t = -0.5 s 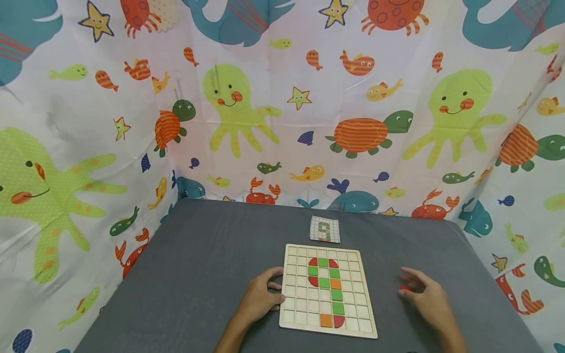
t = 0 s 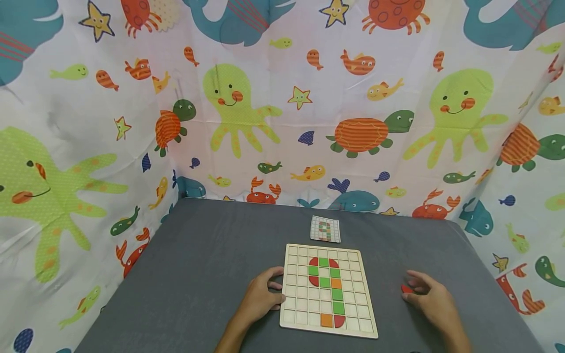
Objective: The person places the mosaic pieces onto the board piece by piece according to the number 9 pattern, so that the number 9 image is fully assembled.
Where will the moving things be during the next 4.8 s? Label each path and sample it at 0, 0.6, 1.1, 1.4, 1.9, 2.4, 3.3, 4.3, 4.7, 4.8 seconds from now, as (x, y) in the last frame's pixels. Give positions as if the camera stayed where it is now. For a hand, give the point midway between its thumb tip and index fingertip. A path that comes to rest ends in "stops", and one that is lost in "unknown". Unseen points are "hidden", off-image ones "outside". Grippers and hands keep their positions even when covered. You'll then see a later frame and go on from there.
red quarter-circle mosaic piece: (406, 290) (402, 288) (383, 283) (367, 283) (342, 290) (326, 302) (314, 315) stops
right hand: (405, 282) (404, 283) (385, 278) (368, 278) (344, 284) (327, 296) (315, 308) (314, 309) (319, 310) (319, 309)

